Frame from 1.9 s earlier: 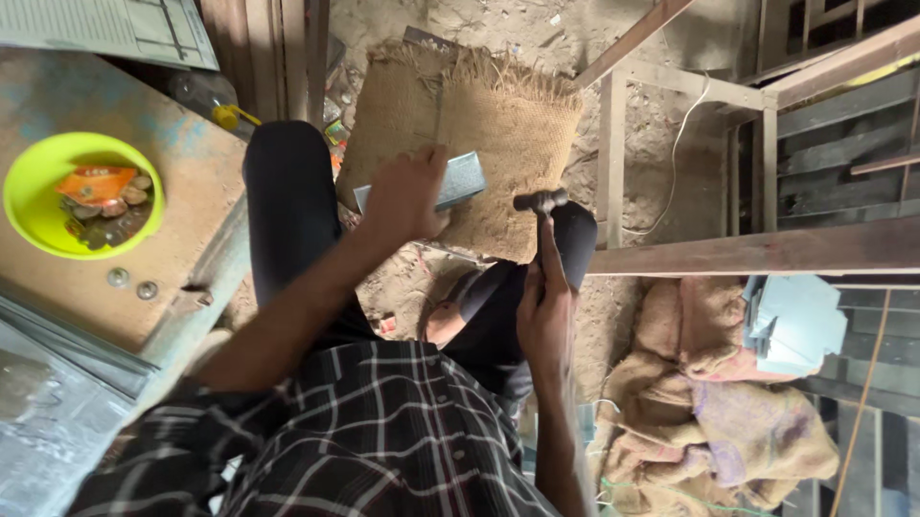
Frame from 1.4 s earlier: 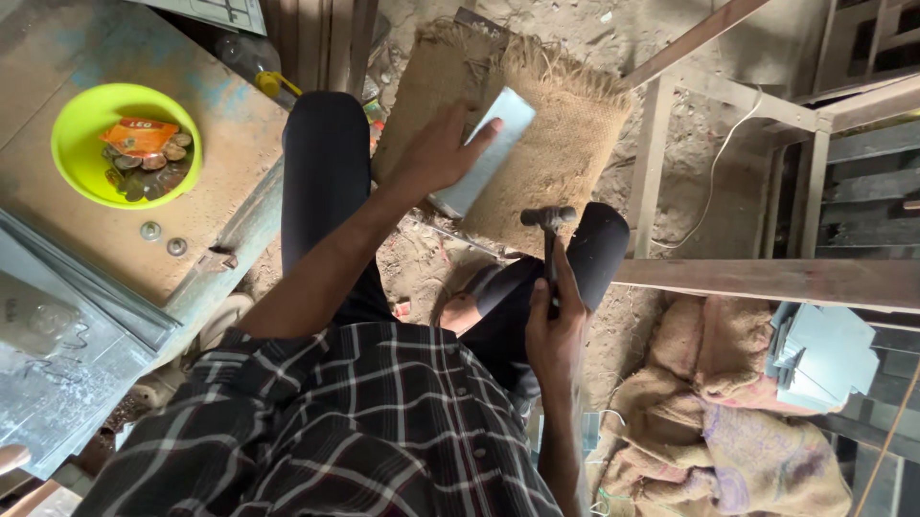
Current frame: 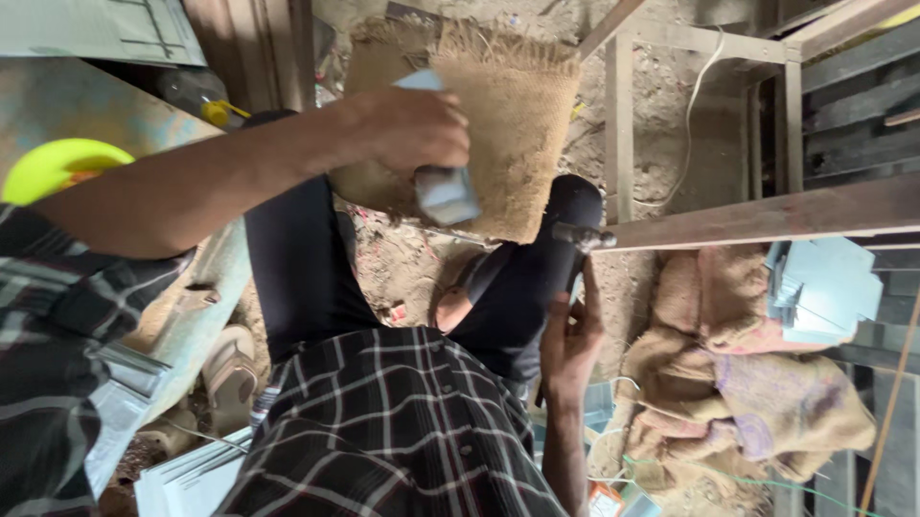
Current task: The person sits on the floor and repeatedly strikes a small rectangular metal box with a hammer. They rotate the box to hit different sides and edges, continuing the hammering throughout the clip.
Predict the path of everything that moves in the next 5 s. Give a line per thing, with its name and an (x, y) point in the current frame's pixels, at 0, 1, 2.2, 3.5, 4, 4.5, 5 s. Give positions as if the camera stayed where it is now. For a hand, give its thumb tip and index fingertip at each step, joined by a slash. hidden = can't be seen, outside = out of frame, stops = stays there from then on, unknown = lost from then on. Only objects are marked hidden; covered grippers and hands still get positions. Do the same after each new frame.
small rectangular sheet-metal box: (437, 148) (476, 152) (481, 148) (424, 168) (432, 183) (439, 203) (457, 149)
ball-peen hammer: (581, 261) (525, 220) (466, 156) (563, 254) (580, 275) (571, 240) (542, 272)
left hand: (417, 184)/(437, 169) (487, 189)/(467, 149) (488, 190)/(472, 136) (478, 221)/(461, 173) (441, 151)/(442, 122) (432, 169)/(430, 166) (417, 136)/(420, 119)
right hand: (561, 296)/(591, 262) (533, 265)/(532, 223) (488, 207)/(469, 154) (554, 290)/(572, 252) (573, 308)/(588, 271) (560, 268)/(562, 243) (540, 303)/(549, 266)

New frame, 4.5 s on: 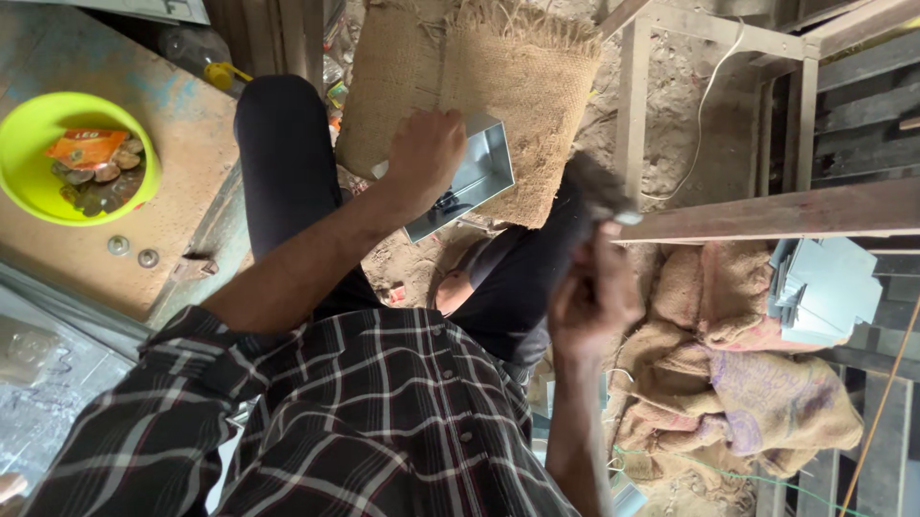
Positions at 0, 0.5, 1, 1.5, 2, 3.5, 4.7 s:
small rectangular sheet-metal box: (453, 178) (479, 120) (462, 125) (461, 123) (446, 134) (515, 162) (431, 123)
ball-peen hammer: (601, 223) (565, 255) (697, 300) (504, 234) (617, 210) (529, 212) (552, 252)
left hand: (447, 141)/(445, 138) (437, 103)/(442, 85) (421, 132)/(429, 105) (418, 139)/(423, 103) (459, 98)/(462, 92) (485, 214)/(543, 110) (392, 101)/(443, 118)
right hand: (585, 252)/(592, 225) (561, 287)/(573, 249) (597, 284)/(621, 255) (510, 283)/(519, 243) (594, 258)/(633, 218) (544, 232)/(529, 200) (548, 281)/(559, 255)

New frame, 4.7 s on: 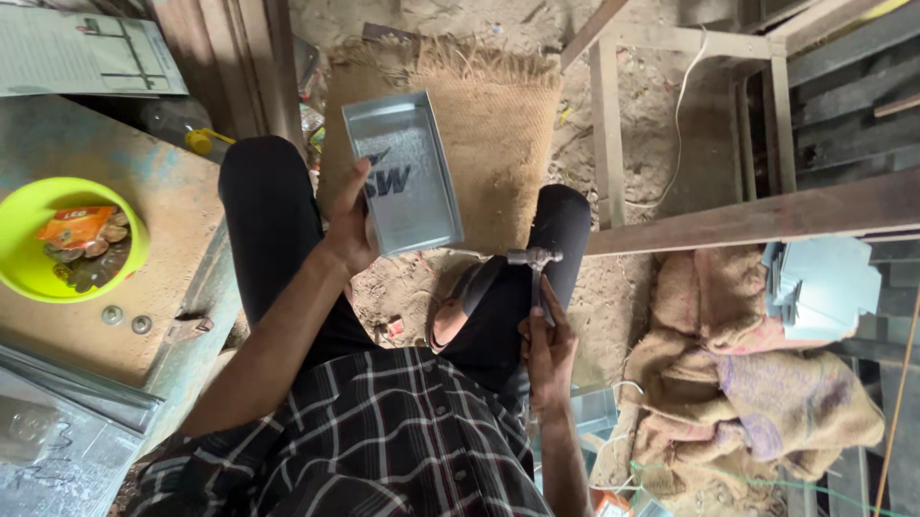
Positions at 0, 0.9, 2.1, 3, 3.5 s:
small rectangular sheet-metal box: (402, 174) (432, 201) (452, 178) (432, 160) (428, 159)
ball-peen hammer: (536, 281) (626, 236) (534, 299) (499, 207) (534, 277)
left hand: (362, 159)/(415, 166) (425, 165)/(420, 163) (425, 155)/(418, 126) (402, 181)/(396, 145) (422, 205)/(409, 145)
right hand: (535, 311)/(545, 283) (596, 286)/(618, 245) (536, 330)/(545, 292) (496, 272)/(508, 220) (521, 310)/(540, 272)

